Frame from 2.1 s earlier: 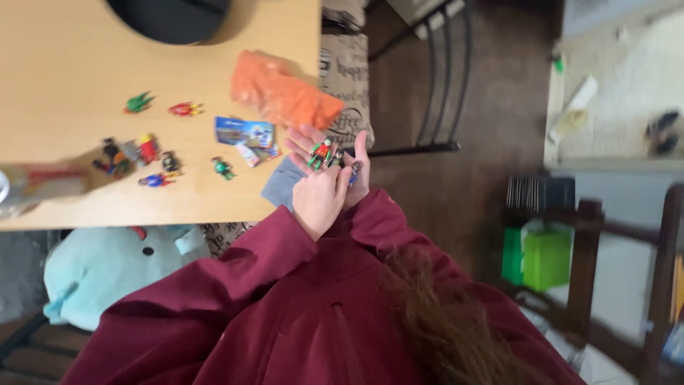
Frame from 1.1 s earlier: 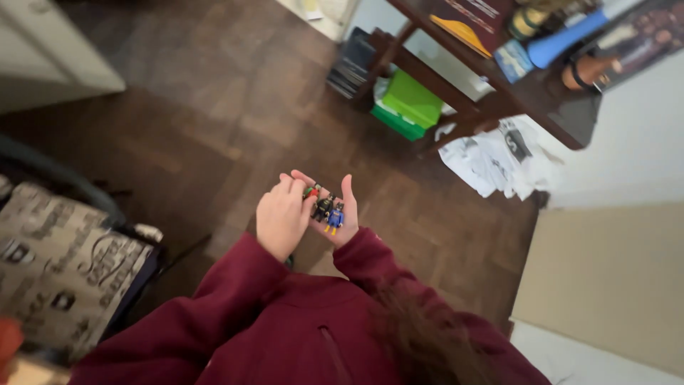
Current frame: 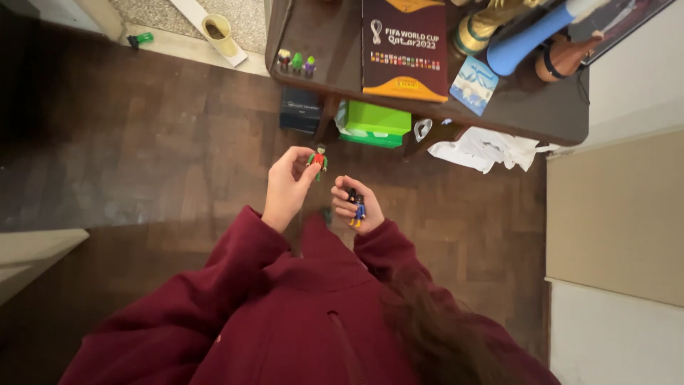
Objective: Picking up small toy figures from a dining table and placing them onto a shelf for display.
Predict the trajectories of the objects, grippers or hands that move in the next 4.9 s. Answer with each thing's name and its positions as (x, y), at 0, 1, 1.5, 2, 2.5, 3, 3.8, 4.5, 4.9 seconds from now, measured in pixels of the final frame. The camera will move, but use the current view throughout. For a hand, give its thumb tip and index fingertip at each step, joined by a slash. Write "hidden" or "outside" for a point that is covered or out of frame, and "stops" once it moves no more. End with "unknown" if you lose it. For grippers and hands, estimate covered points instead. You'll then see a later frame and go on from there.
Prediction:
red and green Robin toy figure: (317, 161) (332, 72) (317, 63) stops
black Batman toy figure: (352, 195) (345, 68) (327, 62) (328, 63) (329, 64) (328, 64) (352, 78) stops
blue toy figure with yellow boots: (359, 214) hidden hidden hidden hidden hidden (362, 99) (358, 100) (360, 109)
left hand: (317, 164)/(315, 155) (323, 98)/(314, 80) (318, 116)/(309, 106) (315, 110)/(308, 96) (318, 103)/(311, 81) (316, 103)/(310, 83) (339, 95)/(336, 95) (349, 93)/(341, 97) (355, 97)/(353, 76)
right hand: (348, 178)/(343, 186) (335, 78)/(342, 76) (321, 72)/(324, 65) (321, 74)/(326, 67) (322, 76)/(327, 67) (322, 75)/(326, 66) (354, 72)/(344, 82) (356, 77)/(348, 75) (357, 84)/(344, 84)

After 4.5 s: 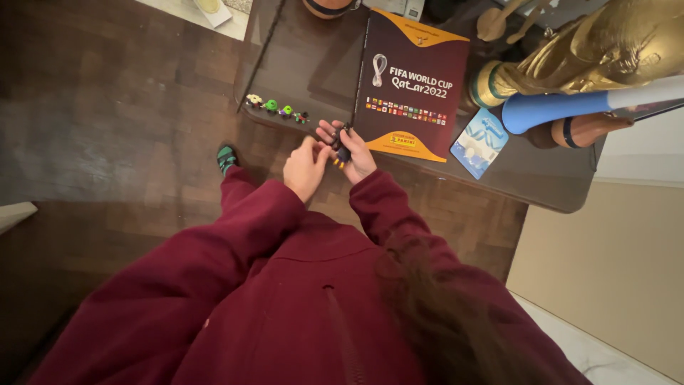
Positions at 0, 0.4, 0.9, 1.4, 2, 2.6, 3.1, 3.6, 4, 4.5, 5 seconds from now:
black Batman toy figure: (339, 139) (341, 143) (341, 143) (335, 139) (324, 123) (316, 121) stops
blue toy figure with yellow boots: (342, 156) (346, 163) (353, 170) hidden hidden hidden hidden (352, 157) (347, 144) (348, 147) (337, 125)
left hand: (332, 150)/(322, 151) (337, 158)/(338, 137) (339, 159)/(336, 132) (324, 146)/(335, 143) (322, 168)/(318, 158) (320, 168)/(318, 162) (320, 167)/(317, 162) (350, 165)/(352, 168) (343, 153)/(342, 156) (334, 150)/(344, 162) (335, 170)/(335, 171)
right hand: (343, 130)/(334, 123) (344, 134)/(330, 128) (342, 142)/(334, 126) (337, 143)/(338, 133) (325, 127)/(329, 115) (319, 123)/(322, 111) (319, 124)/(322, 111) (359, 124)/(348, 116) (344, 144)/(341, 124) (349, 146)/(343, 136) (335, 125)/(336, 115)

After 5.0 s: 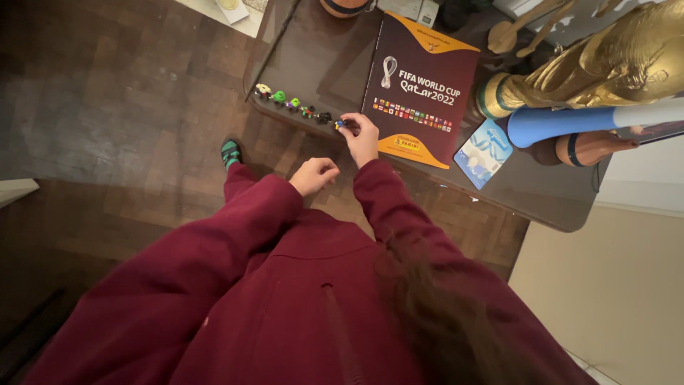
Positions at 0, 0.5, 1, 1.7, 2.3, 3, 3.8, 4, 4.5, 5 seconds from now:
FIFA World Cup sticker album: (419, 89) (419, 89) (419, 89) (419, 89) (413, 91) (408, 96) (398, 102) stops
left hand: (337, 171)/(337, 173) (337, 172)/(337, 173) (337, 171)/(337, 173) (358, 190)/(357, 191) (370, 154)/(368, 128) (368, 138)/(353, 107) (389, 153)/(391, 123) (393, 225)/(396, 214) (357, 286)/(359, 276) outside
right hand: (340, 127)/(343, 117) (337, 127)/(341, 116) (336, 129)/(340, 114) (372, 170)/(378, 160) (423, 167)/(441, 165) (416, 158)/(438, 153) (431, 166)/(461, 163) (427, 191)/(443, 187) (404, 258)/(411, 255) outside

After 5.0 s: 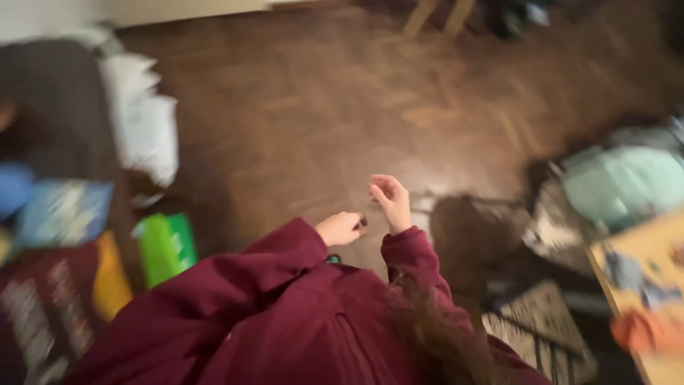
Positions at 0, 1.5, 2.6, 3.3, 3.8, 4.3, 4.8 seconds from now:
black Catwoman toy figure: hidden (640, 210) (640, 210) (640, 210) (640, 210) (640, 210) (625, 219)
blue toy packet: hidden (610, 247) (610, 247) (598, 247) (603, 248) (627, 248) (619, 247)
left hand: (364, 234)/(363, 227) (566, 182)/(565, 185) (584, 221)/(582, 222) (587, 241)/(583, 238) (583, 206)/(578, 204) (612, 207)/(614, 205) (610, 218)/(615, 217)
right hand: (374, 187)/(373, 178) (564, 196)/(563, 197) (563, 240)/(562, 243) (592, 224)/(593, 238) (586, 222)/(594, 233) (617, 234)/(628, 242) (607, 216)/(610, 221)

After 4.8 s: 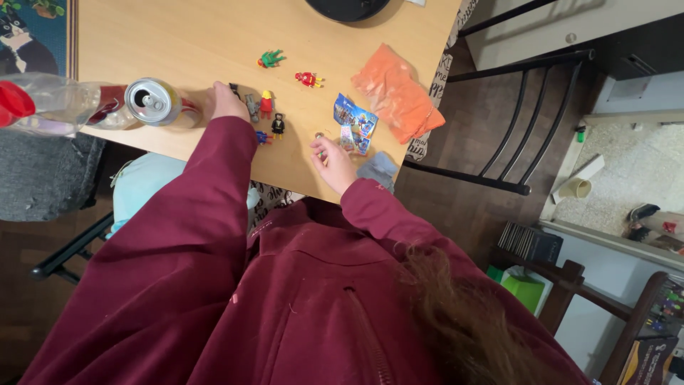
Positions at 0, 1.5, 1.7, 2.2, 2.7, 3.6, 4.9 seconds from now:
black Catwoman toy figure: (234, 91) (368, 174) (378, 175) (431, 197) (516, 262) (585, 353) (643, 346)
black and gold toy figure: (278, 125) (267, 121) (270, 121) (436, 202) (507, 266) (601, 337) hidden
left hand: (234, 97)/(224, 90) (270, 129)/(252, 116) (271, 125)/(257, 117) (421, 208)/(424, 195) (508, 260)/(518, 257) (590, 331)/(594, 327) (661, 361)/(668, 361)
right hand: (314, 156)/(315, 146) (375, 167)/(359, 161) (398, 163)/(368, 158) (435, 196)/(407, 174) (497, 256)/(494, 238) (580, 345)/(577, 338) (637, 340)/(641, 344)

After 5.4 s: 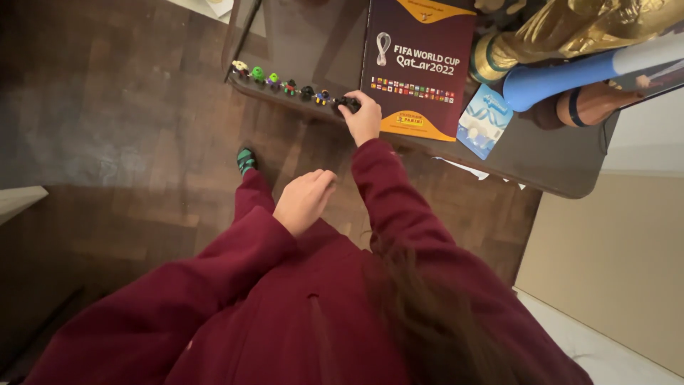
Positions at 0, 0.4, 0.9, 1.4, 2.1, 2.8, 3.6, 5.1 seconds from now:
black and gold toy figure: hidden hidden hidden hidden (352, 137) (352, 108) (353, 106) hidden
left hand: (332, 190)/(331, 182) (333, 183)/(331, 176) (330, 175)/(328, 167) (331, 174)/(330, 165) (349, 146)/(342, 141) (347, 183)/(343, 172) (344, 180)/(343, 171) (342, 378)/(341, 376)
right hand: (341, 105)/(348, 96) (337, 103)/(344, 94) (339, 106)/(343, 95) (348, 108)/(354, 92) (352, 139)/(350, 131) (349, 112)/(351, 99) (350, 116)/(356, 94) outside

